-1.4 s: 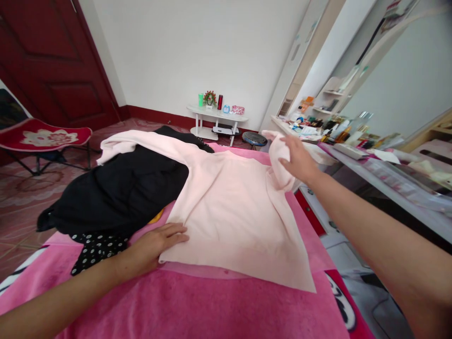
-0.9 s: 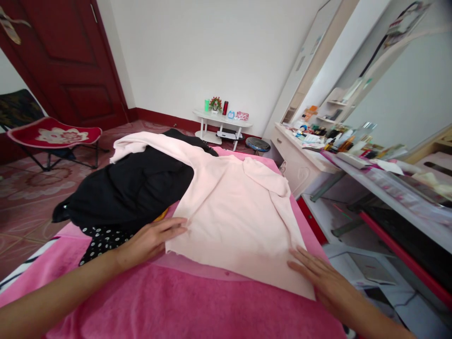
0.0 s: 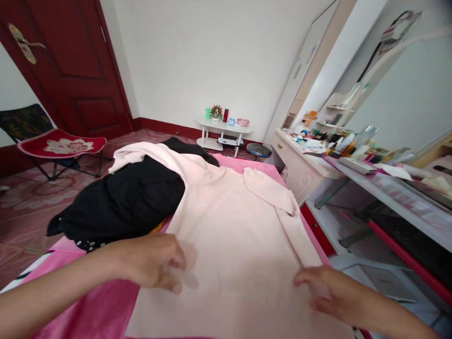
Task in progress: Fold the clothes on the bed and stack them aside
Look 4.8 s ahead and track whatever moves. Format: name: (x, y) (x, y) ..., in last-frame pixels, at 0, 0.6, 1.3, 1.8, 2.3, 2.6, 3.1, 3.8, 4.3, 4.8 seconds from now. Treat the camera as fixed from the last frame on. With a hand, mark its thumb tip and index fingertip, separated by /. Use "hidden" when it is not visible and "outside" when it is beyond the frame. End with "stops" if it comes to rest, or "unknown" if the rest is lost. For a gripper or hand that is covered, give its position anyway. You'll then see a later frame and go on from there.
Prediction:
light pink sweater: (232, 231) (232, 231) (232, 231) (228, 219) (231, 221) (236, 223) (238, 229) (249, 228) (251, 221) (249, 219)
right hand: (308, 298)/(293, 280) (254, 190)/(256, 183) (253, 198)/(260, 193) (253, 209)/(261, 202) (254, 210)/(261, 202) (260, 209)/(261, 205) (254, 210)/(258, 202) (245, 184)/(246, 178) (247, 209)/(246, 199) (243, 180)/(244, 179)

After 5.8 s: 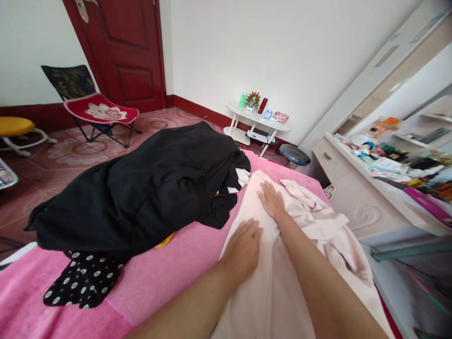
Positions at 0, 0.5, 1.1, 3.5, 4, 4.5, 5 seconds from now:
light pink sweater: (282, 250) (279, 259) (298, 287) (289, 270) (289, 276) stops
left hand: (254, 243)/(265, 230) (249, 223)/(252, 212) (226, 308)/(243, 282) (224, 256)/(232, 250) (242, 316)/(258, 327) outside (243, 338)/outside
right hand: (258, 192)/(259, 183) (252, 215)/(257, 202) (267, 313)/(260, 277) (385, 224)/(380, 223) (303, 257)/(300, 246) (270, 285)/(264, 278) (269, 283)/(264, 278)

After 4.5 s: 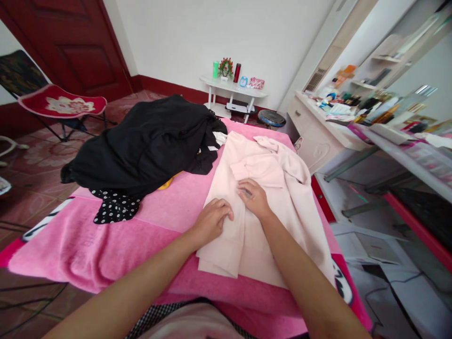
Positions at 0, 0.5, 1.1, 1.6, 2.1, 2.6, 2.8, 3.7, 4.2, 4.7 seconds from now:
left hand: (223, 217)/(235, 222) (225, 215)/(239, 214) (216, 201)/(212, 198) (63, 167)/(45, 181) (120, 190)/(141, 185) (160, 207)/(160, 212) (184, 217)/(185, 224) (220, 201)/(235, 189) (220, 202)/(236, 190) (226, 199)/(233, 185)

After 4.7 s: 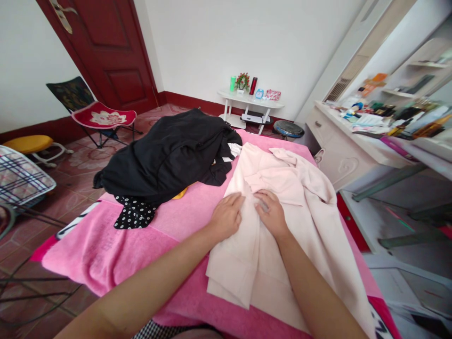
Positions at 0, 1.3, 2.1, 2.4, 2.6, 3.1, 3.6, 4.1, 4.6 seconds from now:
light pink sweater: (275, 211) (269, 212) (270, 210) (271, 210) (269, 207) (269, 197) (267, 196) (269, 205) (270, 211)
left hand: (239, 214)/(247, 199) (218, 189)/(227, 183) (230, 207)/(243, 198) (233, 222)/(248, 219) (243, 202)/(250, 191) (245, 194)/(251, 196) (244, 188)/(250, 189) (238, 180)/(241, 180) (234, 231)/(235, 203)
right hand: (258, 204)/(254, 196) (276, 222)/(268, 214) (268, 201)/(275, 187) (273, 209)/(269, 202) (273, 200)/(270, 197) (258, 166)/(254, 159) (241, 159)/(245, 151) (243, 193)/(240, 179) (268, 252)/(259, 235)

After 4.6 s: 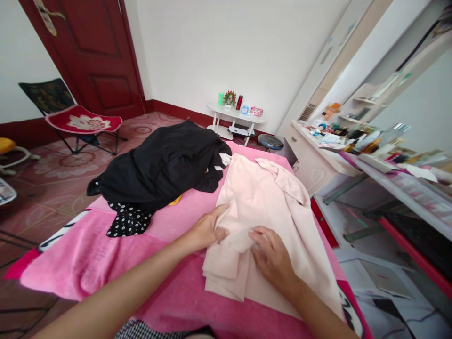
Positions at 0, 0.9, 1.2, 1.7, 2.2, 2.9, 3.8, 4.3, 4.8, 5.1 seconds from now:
light pink sweater: (258, 212) (264, 217) (264, 217) (265, 212) (266, 205) (260, 214) (262, 219) (256, 212) (251, 202) (246, 199)
left hand: (230, 230)/(229, 206) (249, 214)/(249, 199) (249, 219)/(251, 205) (250, 217)/(251, 203) (248, 217)/(251, 206) (234, 201)/(239, 194) (234, 154)/(241, 153) (258, 201)/(259, 189) (262, 212)/(264, 195) (263, 210)/(264, 194)
right hand: (258, 248)/(251, 233) (310, 237)/(307, 226) (316, 223)/(316, 218) unknown

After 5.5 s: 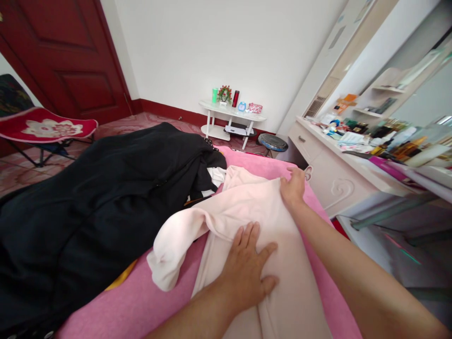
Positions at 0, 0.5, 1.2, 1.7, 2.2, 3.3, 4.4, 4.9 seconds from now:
light pink sweater: (251, 252) (252, 258) (265, 326) (269, 335) outside (248, 302) outside (262, 328)
left hand: (280, 284)/(278, 246) (274, 276)/(273, 244) (271, 286)/(277, 261) outside outside (169, 250)/(175, 229) outside outside
right hand: (283, 180)/(284, 170) (267, 204)/(273, 194) outside outside unknown

